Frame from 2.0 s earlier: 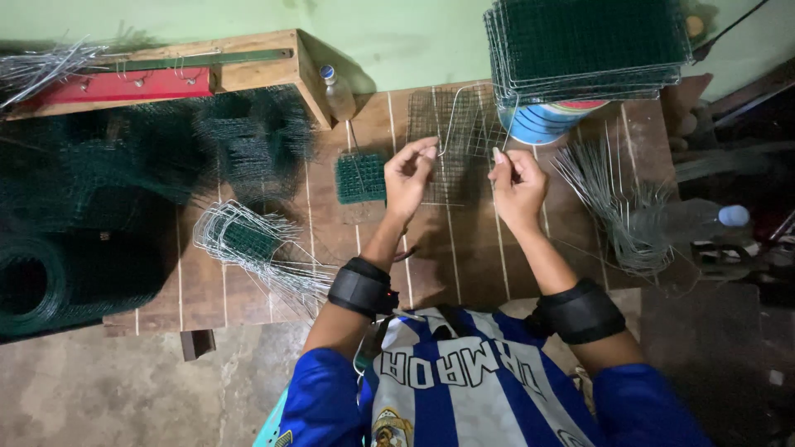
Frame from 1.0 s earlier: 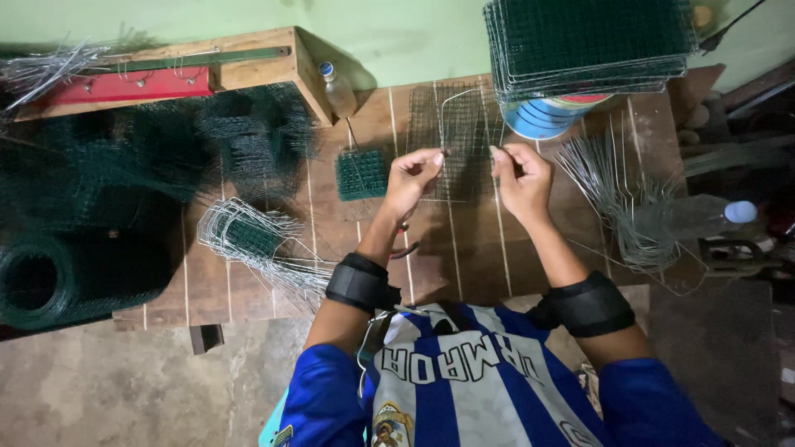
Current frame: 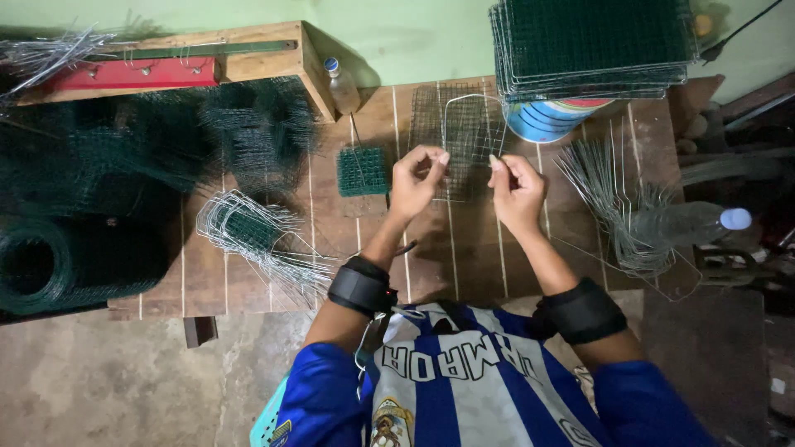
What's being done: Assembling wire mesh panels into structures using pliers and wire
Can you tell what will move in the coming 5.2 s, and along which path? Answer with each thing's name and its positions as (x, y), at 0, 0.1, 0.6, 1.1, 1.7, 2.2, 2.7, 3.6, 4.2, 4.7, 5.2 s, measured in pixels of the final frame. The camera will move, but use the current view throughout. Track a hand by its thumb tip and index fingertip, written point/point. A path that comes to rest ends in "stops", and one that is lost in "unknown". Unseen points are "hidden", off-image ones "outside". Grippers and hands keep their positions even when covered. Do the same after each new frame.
bent wire frame with small mesh piece: (473, 130) (469, 135) (463, 148) (458, 159) (454, 157) (452, 163) (465, 169) (468, 172) (468, 176) (476, 176) (480, 178)
left hand: (445, 158)/(446, 157) (437, 153)/(440, 132) (436, 151)/(437, 140) (432, 165)/(437, 150) (427, 164)/(430, 152) (426, 163)/(429, 155) (437, 170)/(441, 161) (442, 170)/(444, 164) (443, 174)/(448, 167) (451, 176)/(455, 168) (455, 174)/(457, 165)
right hand: (495, 161)/(497, 165) (495, 165)/(495, 167) (487, 172)/(484, 179) (482, 180)/(480, 184) (482, 178)/(480, 180) (478, 186)/(479, 186) (491, 156)/(488, 154) (497, 153)/(490, 153) (491, 164)/(494, 164) (501, 157)/(506, 165) (522, 157)/(511, 166)

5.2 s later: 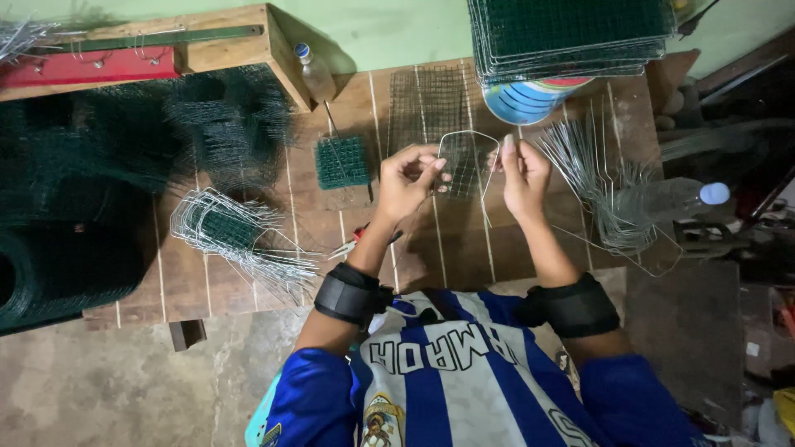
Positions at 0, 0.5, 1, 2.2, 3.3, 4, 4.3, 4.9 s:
bent wire frame with small mesh piece: (467, 165) (466, 165) (464, 169) (471, 156) (461, 167) (474, 149) (472, 152) (448, 160)
left hand: (442, 162)/(443, 153) (440, 158)/(439, 141) (436, 157)/(443, 149) (439, 148)/(444, 130) (435, 146)/(435, 142) (430, 183)/(433, 144) (435, 182)/(438, 162) (414, 184)/(414, 165)
right hand: (509, 142)/(498, 153) (497, 154)/(498, 159) (501, 154)/(502, 156) (501, 146)/(504, 149) (492, 154)/(495, 156) (514, 131)/(516, 138) (510, 134)/(513, 141) (486, 139)/(489, 150)

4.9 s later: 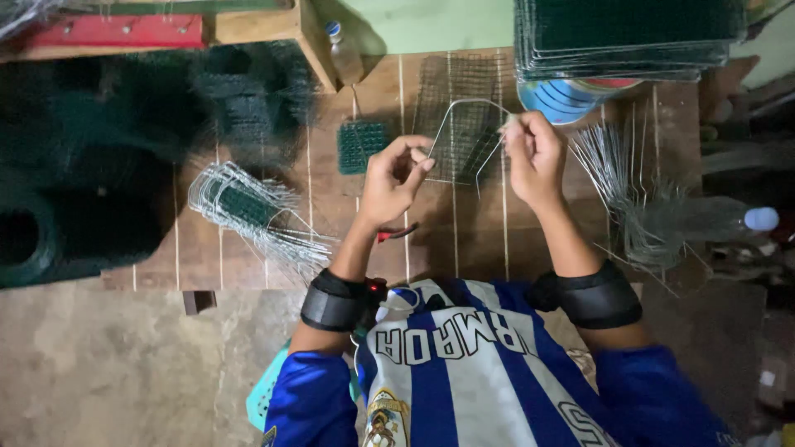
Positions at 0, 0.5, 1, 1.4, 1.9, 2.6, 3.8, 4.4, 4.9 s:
bent wire frame with small mesh piece: (467, 140) (325, 161) (296, 166) (363, 104) (519, 65) (508, 81) (462, 66) (466, 68) (468, 70)
red-handled needle-nose pliers: (381, 232) (354, 227) (356, 224) (366, 145) (529, 107) (548, 120) (491, 167) (478, 169) (481, 169)
left hand: (429, 162)/(431, 143) (311, 204)/(302, 190) (292, 210)/(278, 188) (333, 151)/(328, 124) (429, 121)/(421, 108) (471, 157)/(469, 84) (453, 148)/(418, 65) (440, 152)/(418, 69) (439, 153)/(424, 72)
right hand: (509, 122)/(511, 134) (396, 227)/(385, 216) (399, 220)/(395, 206) (422, 149)/(429, 122) (499, 118)/(518, 104) (496, 126)/(510, 119) (496, 185)/(492, 180) (495, 181)/(487, 183) (499, 181)/(494, 185)

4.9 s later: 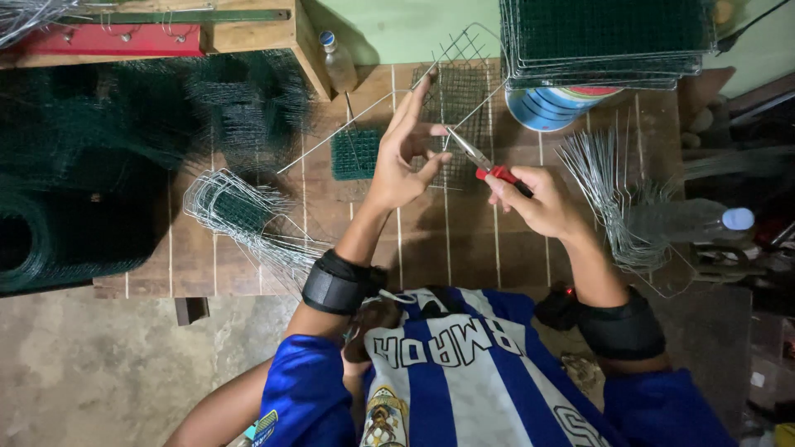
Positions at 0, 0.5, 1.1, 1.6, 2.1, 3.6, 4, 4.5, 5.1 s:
bent wire frame with small mesh piece: (463, 78) (465, 75) (469, 78) (469, 100) (473, 98) (458, 99) (470, 104) (468, 99) (475, 102)
left hand: (436, 159)/(422, 80) (437, 155)/(428, 71) (439, 156)/(429, 80) (434, 161)/(459, 95) (436, 165)/(442, 96) (424, 184)/(410, 88) (427, 192)/(425, 94) (437, 184)/(418, 90) (441, 189)/(418, 100)
right hand: (495, 186)/(490, 190) (495, 181)/(486, 185) (497, 176)/(490, 197) (495, 181)/(484, 192) (479, 187)/(489, 181) (459, 185)/(470, 172) (455, 178)/(471, 169) (458, 180)/(472, 173) (458, 185)/(470, 175)

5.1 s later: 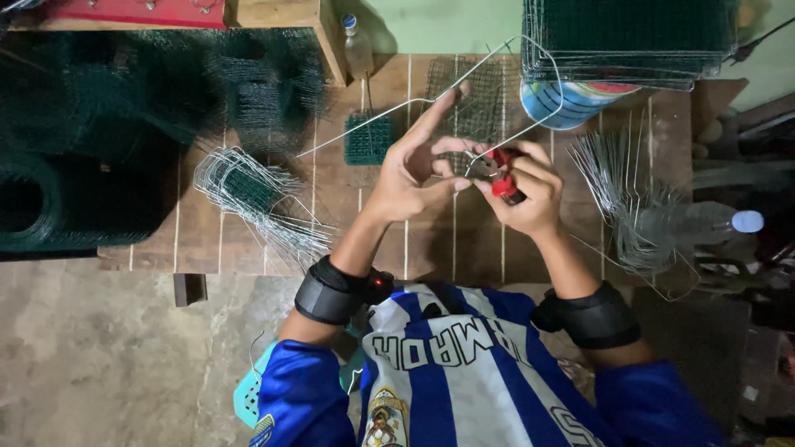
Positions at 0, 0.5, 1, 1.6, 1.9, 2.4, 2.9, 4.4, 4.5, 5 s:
bent wire frame with small mesh piece: (506, 97) (515, 96) (514, 97) (509, 95) (499, 104) (490, 96) (463, 104) (444, 112) (445, 113) (463, 136)
red-handled needle-nose pliers: (499, 174) (507, 177) (502, 176) (501, 180) (494, 178) (483, 179) (472, 182) (483, 183) (502, 165) (533, 126)
left hand: (464, 183)/(450, 91) (465, 191)/(454, 90) (466, 192)/(458, 90) (464, 181)/(451, 89) (459, 187)/(447, 97) (462, 185)/(441, 94) (441, 170)/(439, 112) (431, 179)/(410, 117) (430, 180)/(405, 116) (435, 193)/(416, 160)
right hand: (479, 181)/(492, 171) (482, 187)/(498, 178) (479, 184)/(486, 165) (472, 190)/(488, 176) (466, 193)/(482, 173) (455, 191)/(464, 175) (466, 202)/(479, 202) (478, 202)/(471, 199) (493, 180)/(483, 186) (501, 143)/(501, 141)

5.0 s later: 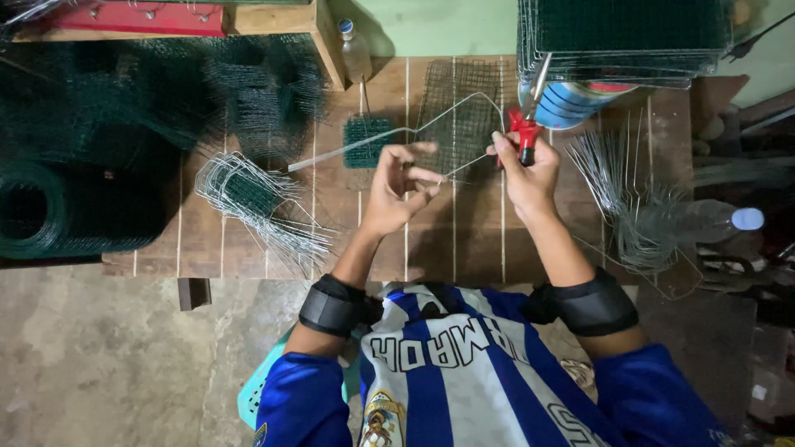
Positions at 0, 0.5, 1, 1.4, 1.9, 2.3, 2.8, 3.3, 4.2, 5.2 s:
bent wire frame with small mesh piece: (458, 133) (455, 135) (425, 121) (404, 116) (401, 118) (404, 118) (406, 127) (406, 127) (413, 130) (415, 137)
red-handled needle-nose pliers: (528, 122) (521, 125) (495, 149) (461, 167) (457, 166) (459, 167) (465, 179) (465, 175) (471, 182) (475, 185)
left hand: (431, 190)/(411, 157) (450, 173)/(439, 173) (434, 157)/(428, 117) (414, 151)/(405, 115) (411, 156)/(399, 119) (414, 156)/(405, 122) (415, 162)/(410, 126) (417, 162)/(410, 126) (421, 167)/(416, 130) (423, 169)/(423, 130)
right hand: (496, 139)/(497, 137) (489, 143)/(496, 144) (494, 162)/(485, 162) (466, 188)/(463, 195) (463, 183)/(459, 191) (466, 184)/(465, 195) (478, 189)/(470, 209) (473, 191)/(475, 211) (479, 195)/(481, 220) (476, 201)/(475, 206)

